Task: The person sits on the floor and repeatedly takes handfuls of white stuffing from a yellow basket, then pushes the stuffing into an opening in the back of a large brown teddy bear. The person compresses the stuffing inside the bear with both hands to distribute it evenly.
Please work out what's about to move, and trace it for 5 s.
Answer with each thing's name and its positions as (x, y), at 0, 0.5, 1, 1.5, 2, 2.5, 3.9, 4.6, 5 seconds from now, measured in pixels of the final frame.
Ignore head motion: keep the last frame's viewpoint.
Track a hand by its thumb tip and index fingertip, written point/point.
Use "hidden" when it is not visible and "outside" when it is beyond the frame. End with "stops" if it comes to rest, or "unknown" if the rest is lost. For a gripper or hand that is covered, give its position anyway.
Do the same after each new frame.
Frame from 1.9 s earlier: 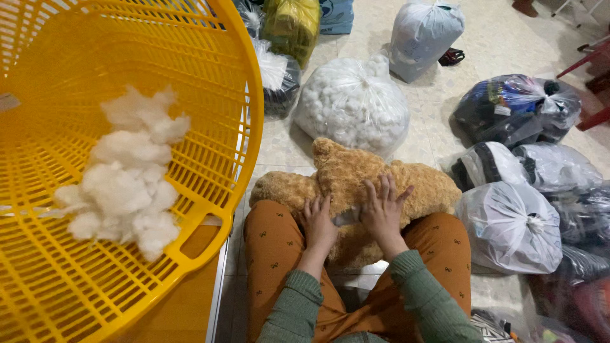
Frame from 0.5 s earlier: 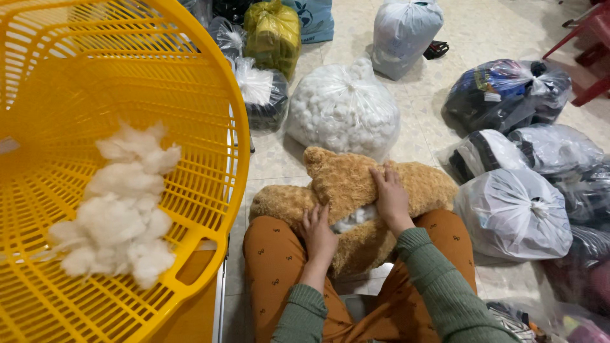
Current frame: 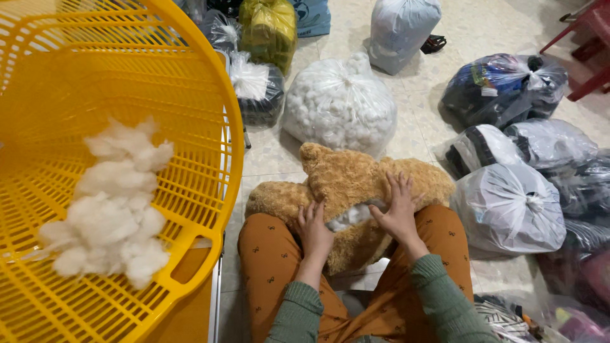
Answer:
left hand: (324, 228)/(323, 200) (321, 231)/(321, 203) (327, 231)/(321, 205) (323, 230)/(322, 204) (326, 228)/(322, 203) (325, 228)/(322, 204) (324, 220)/(308, 185) (321, 222)/(304, 190) (319, 225)/(318, 198)
right hand: (371, 207)/(388, 173) (383, 201)/(391, 181) (367, 215)/(395, 183) (364, 214)/(411, 190) (348, 238)/(357, 241) (347, 238)/(352, 237) (379, 228)/(411, 196) (375, 226)/(396, 197) (367, 228)/(382, 200)

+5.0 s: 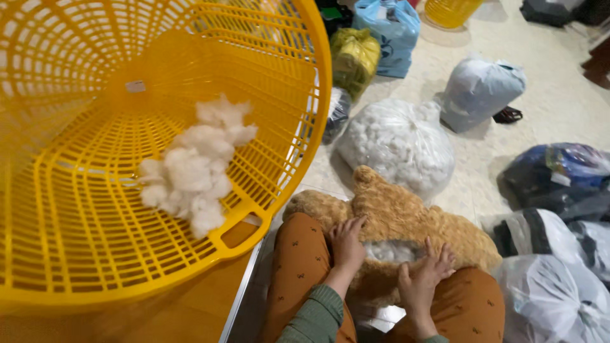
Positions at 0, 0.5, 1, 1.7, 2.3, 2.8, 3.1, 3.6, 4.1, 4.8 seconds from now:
small white stuffing tuft: hidden hidden (207, 221) (315, 235) (381, 251) (374, 252) hidden hidden hidden hidden
left hand: (357, 243)/(364, 217) (362, 243)/(366, 222) (357, 243)/(364, 223) (361, 245)/(367, 223) (367, 243)/(369, 222) (364, 243)/(368, 222) (359, 244)/(369, 222) (373, 243)/(369, 222) (356, 243)/(364, 226) (367, 239)/(367, 219)
right hand: (405, 262)/(430, 239) (291, 247)/(289, 221) (226, 228)/(206, 209) (323, 238)/(312, 223) (394, 255)/(393, 248) (383, 259)/(384, 251) (391, 240)/(392, 224) (406, 218)/(409, 197) (374, 242)/(383, 212) (281, 230)/(276, 205)

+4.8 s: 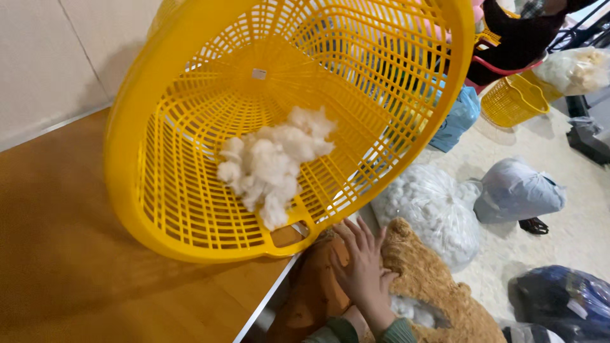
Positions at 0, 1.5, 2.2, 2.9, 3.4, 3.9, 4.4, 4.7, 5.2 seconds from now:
white stuffing clump: hidden (405, 270) (405, 303) hidden hidden hidden hidden hidden hidden
left hand: (395, 293)/(400, 273) (393, 296)/(394, 286) (386, 292)/(400, 277) stops
right hand: (331, 251)/(337, 226) (406, 286)/(408, 278) (419, 302)/(431, 292) (437, 275)/(436, 268) (436, 284)/(434, 268) (428, 293)/(439, 269) (427, 270)/(429, 261) (428, 290)/(433, 265) (426, 293)/(428, 277)

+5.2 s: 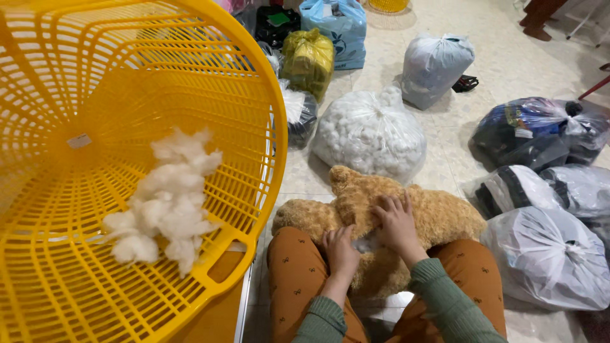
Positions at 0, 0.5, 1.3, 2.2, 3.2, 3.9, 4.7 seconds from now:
white stuffing clump: hidden (175, 241) (175, 241) (192, 244) (381, 244) (371, 238) hidden
right hand: (380, 223)/(375, 208) (315, 232)/(310, 212) (232, 223)/(231, 219) (219, 254)/(210, 232) (399, 250)/(403, 246) (394, 200)/(389, 187) (389, 203)/(387, 192)

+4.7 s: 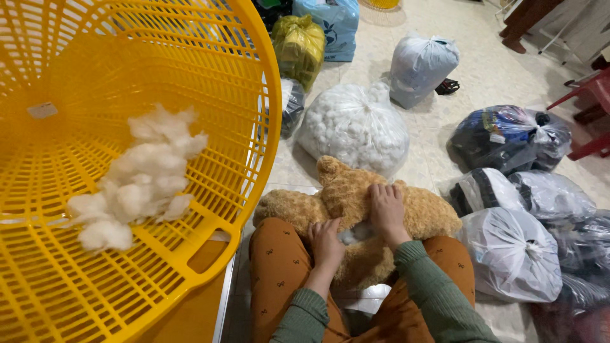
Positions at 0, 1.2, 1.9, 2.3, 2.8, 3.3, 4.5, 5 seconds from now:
brown teddy bear: (356, 215) (356, 214) (356, 215) (357, 213) (368, 213) (378, 214) (383, 215) (386, 215)
left hand: (339, 238)/(339, 219) (337, 235)/(338, 218) (340, 236)/(338, 218) (333, 234)/(337, 217) (334, 235)/(334, 213) (333, 231)/(333, 211) (334, 231)/(317, 205) (322, 222)/(325, 202)
right hand: (374, 199)/(372, 188) (379, 215)/(378, 186) (375, 203)/(366, 179) (381, 218)/(410, 185) (390, 244)/(423, 216) (391, 243)/(425, 218) (388, 241)/(417, 215) (386, 241)/(415, 216)

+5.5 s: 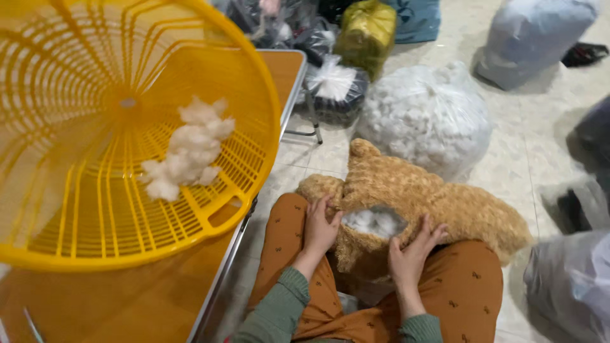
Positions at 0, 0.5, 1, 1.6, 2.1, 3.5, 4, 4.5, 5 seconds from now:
brown teddy bear: (393, 205) (392, 198) (379, 160) (382, 191) (337, 191) (378, 212) (382, 214) (386, 214) (393, 211)
white stuffing clump: (162, 190) (162, 190) (162, 190) (162, 190) (162, 190) (144, 176) (190, 200) (316, 214) (363, 221)
left hand: (342, 210)/(331, 192) (352, 216)/(350, 203) (346, 199)/(341, 190) (334, 198)/(340, 186) (300, 201)/(309, 176) (166, 187)/(127, 170) (196, 205)/(184, 200) (319, 228)/(315, 215) (353, 230)/(366, 217)
right hand: (397, 236)/(429, 212) (403, 235)/(431, 211) (387, 188)/(399, 150) (374, 221)/(406, 206) (330, 222)/(365, 206) (378, 240)/(405, 218) (379, 241)/(408, 220) stops

